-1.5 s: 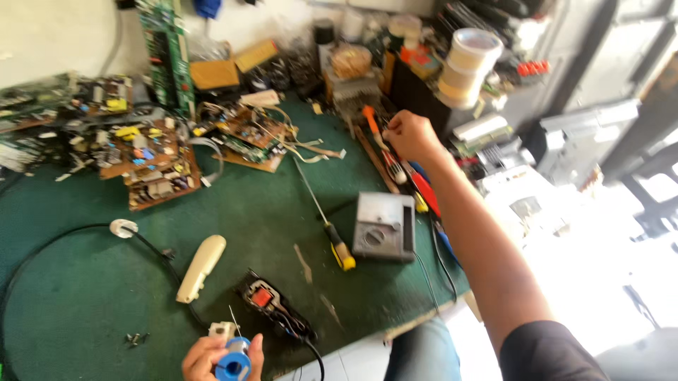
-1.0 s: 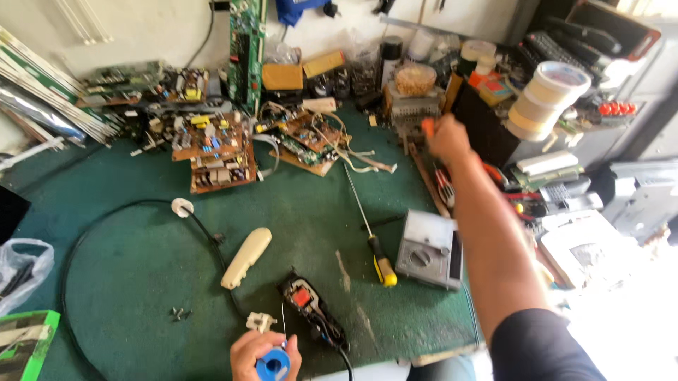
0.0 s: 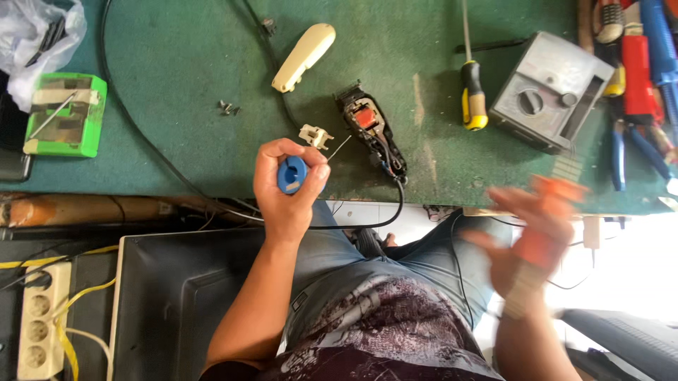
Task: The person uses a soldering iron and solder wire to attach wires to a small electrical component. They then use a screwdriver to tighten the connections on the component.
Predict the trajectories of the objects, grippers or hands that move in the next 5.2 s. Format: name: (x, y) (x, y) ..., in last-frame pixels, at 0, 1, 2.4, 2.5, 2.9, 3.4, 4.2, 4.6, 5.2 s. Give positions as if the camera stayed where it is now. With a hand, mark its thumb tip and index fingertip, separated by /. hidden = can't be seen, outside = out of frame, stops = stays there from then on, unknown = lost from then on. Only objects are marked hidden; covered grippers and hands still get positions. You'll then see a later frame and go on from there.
orange-handled soldering iron: (557, 196) (479, 119) (509, 163) (499, 167) (508, 155) (503, 165) (519, 133) (514, 130) (511, 134)
blue solder wire spool: (291, 175) (350, 181) (393, 167) (394, 163) (393, 176) (404, 179) hidden hidden hidden
opened black hair clipper: (373, 132) (373, 132) (373, 132) (373, 132) (373, 132) (373, 132) (426, 143) stops
black power cord with white plug: (117, 101) (117, 101) (148, 43) (148, 44) (151, 50) (157, 45) (153, 55) stops
left hand: (324, 164)/(304, 156) (381, 181)/(365, 163) (414, 193)/(411, 180) (421, 196)/(420, 181) (400, 165)/(400, 164) (424, 173)/(426, 163) (429, 168)/(426, 152) (424, 169)/(421, 153) (425, 164)/(427, 152)
right hand: (512, 232)/(504, 203) (431, 174)/(462, 138) (434, 201)/(486, 183) (425, 204)/(474, 185) (442, 189)/(482, 174) (433, 197)/(476, 181) (454, 169)/(493, 146) (461, 168)/(490, 142) (458, 170)/(481, 154)

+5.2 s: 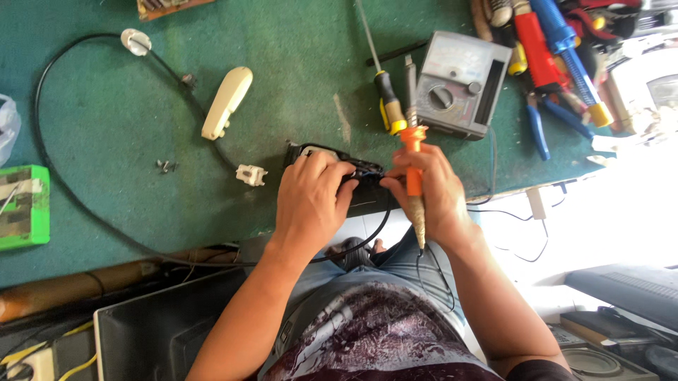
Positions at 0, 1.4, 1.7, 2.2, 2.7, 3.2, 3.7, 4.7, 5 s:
orange-handled soldering iron: (413, 140) (405, 146) (405, 149) (403, 153) (400, 165) (432, 175) (423, 189) (421, 219) (399, 227)
blue solder wire spool: hidden hidden hidden hidden hidden (324, 202) (318, 219) (300, 206) (305, 208)
left hand: (354, 180)/(351, 170) (351, 179)/(348, 169) (348, 180)/(346, 172) (349, 180)/(348, 172) (348, 178)/(344, 170) (343, 192)/(331, 177) (342, 229)/(317, 196) (331, 194)/(305, 187) (335, 198)/(306, 188)
right hand: (384, 179)/(398, 162) (385, 182)/(389, 169) (384, 181)/(391, 168) (386, 179)/(390, 172) (385, 193)/(385, 184) (401, 210)/(414, 192) (383, 240)/(406, 207) (422, 247)/(435, 220) (399, 241)/(409, 232)

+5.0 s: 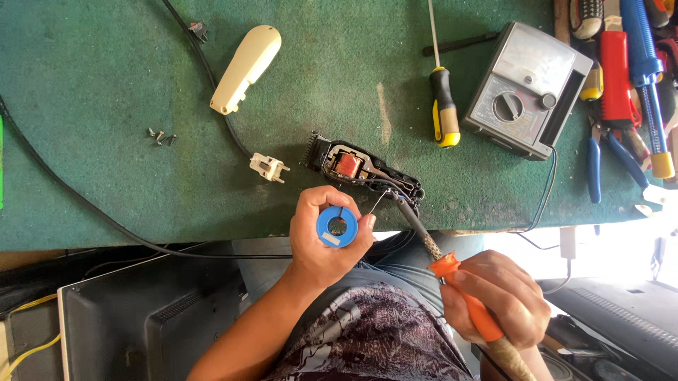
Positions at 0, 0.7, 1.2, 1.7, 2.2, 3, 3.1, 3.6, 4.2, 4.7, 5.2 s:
orange-handled soldering iron: (447, 269) (438, 264) (438, 264) (437, 264) (436, 264) (434, 262) (434, 264) (444, 194) (424, 181) (435, 174) (435, 184)
blue solder wire spool: (337, 226) (341, 225) (344, 224) (345, 223) (347, 222) (206, 183) stops
small black switch: (378, 186) (378, 186) (378, 186) (378, 186) (378, 186) (378, 186) (378, 186) (386, 188) (379, 194) (379, 196) (381, 203)
left hand: (373, 219)/(343, 203) (376, 219)/(346, 201) (378, 218)/(350, 201) (380, 217)/(353, 201) (380, 217)/(354, 200) (238, 179)/(191, 168) (272, 193)/(238, 183) (381, 193)/(374, 189) (378, 206)/(369, 200) (369, 201)/(372, 194) (378, 217)/(374, 204)
right hand: (446, 287)/(459, 277) (436, 278)/(447, 273) (437, 280)/(445, 272) (434, 282)/(444, 271) (432, 283)/(442, 270) (430, 280)/(441, 271) (430, 280)/(441, 271) (410, 218)/(434, 202) (395, 209)/(417, 187) (399, 211)/(433, 184) (396, 227)/(431, 194)

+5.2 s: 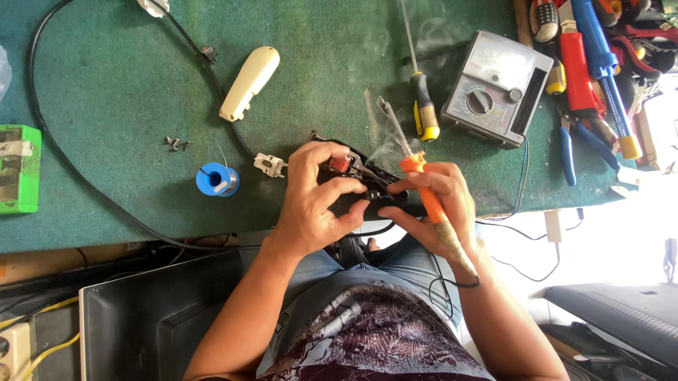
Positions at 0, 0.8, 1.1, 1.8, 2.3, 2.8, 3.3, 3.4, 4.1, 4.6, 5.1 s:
orange-handled soldering iron: (414, 166) (443, 269) (432, 279) (428, 273) (423, 270) (422, 271) stops
small black switch: (373, 195) (359, 214) (365, 212) (370, 214) (369, 215) (368, 215) (367, 216) stops
left hand: (367, 199)/(362, 188) (356, 220)/(348, 214) (363, 223)/(351, 219) (372, 226)/(355, 223) (372, 224)/(353, 223) (369, 225)/(352, 224) (368, 226)/(351, 225) (367, 226)/(352, 224) stops
right hand: (383, 208)/(410, 174) (444, 299)/(455, 277) (438, 299)/(443, 287) (435, 293)/(439, 281) (428, 290)/(434, 277) (425, 291)/(430, 279) (421, 292)/(426, 280) stops

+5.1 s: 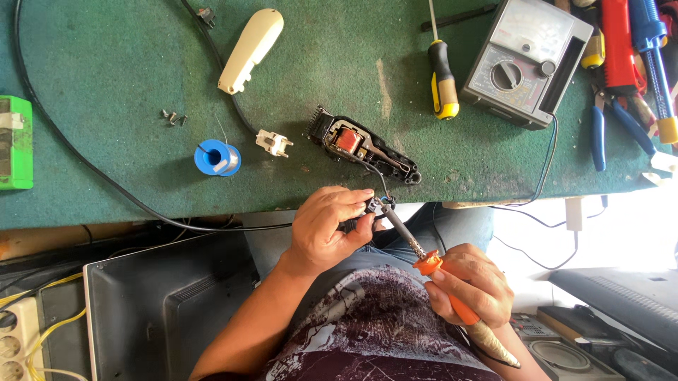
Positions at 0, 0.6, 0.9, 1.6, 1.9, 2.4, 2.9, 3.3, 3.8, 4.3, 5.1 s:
orange-handled soldering iron: (430, 265) (423, 266) (424, 268) (442, 286) (438, 298) (446, 275) (391, 107) (377, 86) (442, 121) (435, 254) (422, 263)
opened black hair clipper: (364, 146) (364, 146) (364, 146) (364, 146) (364, 146) (364, 146) (364, 146) (358, 130) (385, 116) stops
small black switch: (373, 205) (365, 212) (364, 214) (304, 191) (299, 195) (311, 205) (305, 203) (302, 199) (317, 193) (334, 201) (343, 208)
left hand: (372, 216)/(357, 213) (363, 221)/(351, 217) (362, 224)/(349, 218) (302, 207)/(286, 211) (301, 204)/(286, 214) (314, 216)/(302, 221) (309, 213)/(298, 210) (307, 211)/(295, 208) (323, 208)/(310, 202) (331, 213)/(317, 198) (342, 222)/(324, 204)
right hand: (430, 287)/(433, 274) (424, 286)/(426, 274) (426, 292)/(427, 277) (453, 308)/(455, 293) (448, 321)/(450, 305) (458, 295)/(454, 281) (347, 184)/(370, 126) (356, 153)/(356, 97) (392, 186)/(428, 140) (453, 284)/(460, 262) (439, 286)/(439, 271)

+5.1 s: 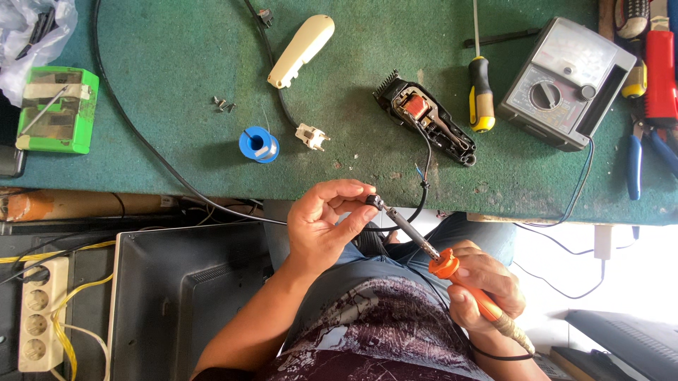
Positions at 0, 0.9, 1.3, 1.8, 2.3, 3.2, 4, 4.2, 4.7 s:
orange-handled soldering iron: (445, 266) (448, 261) (457, 283) (472, 274) (454, 269) (460, 278) (457, 270) (451, 271) (450, 273)
small black switch: (374, 201) (354, 178) (338, 170) (349, 177) (354, 183) (349, 186) (363, 199) (366, 208) (372, 210)
left hand: (371, 215)/(357, 195) (352, 186)/(345, 177) (339, 178)/(333, 167) (349, 188)/(340, 178) (354, 195)/(339, 189) (347, 198)/(345, 183) (360, 207)/(352, 205) (363, 218)/(359, 214) (366, 223)/(364, 217)
right hand: (460, 290)/(462, 276) (465, 286)/(470, 273) (462, 300)/(461, 283) (493, 306)/(491, 293) (462, 287)/(460, 276) (484, 302)/(483, 288) (479, 295)/(481, 280) (475, 300)/(474, 282) (472, 302)/(470, 284)

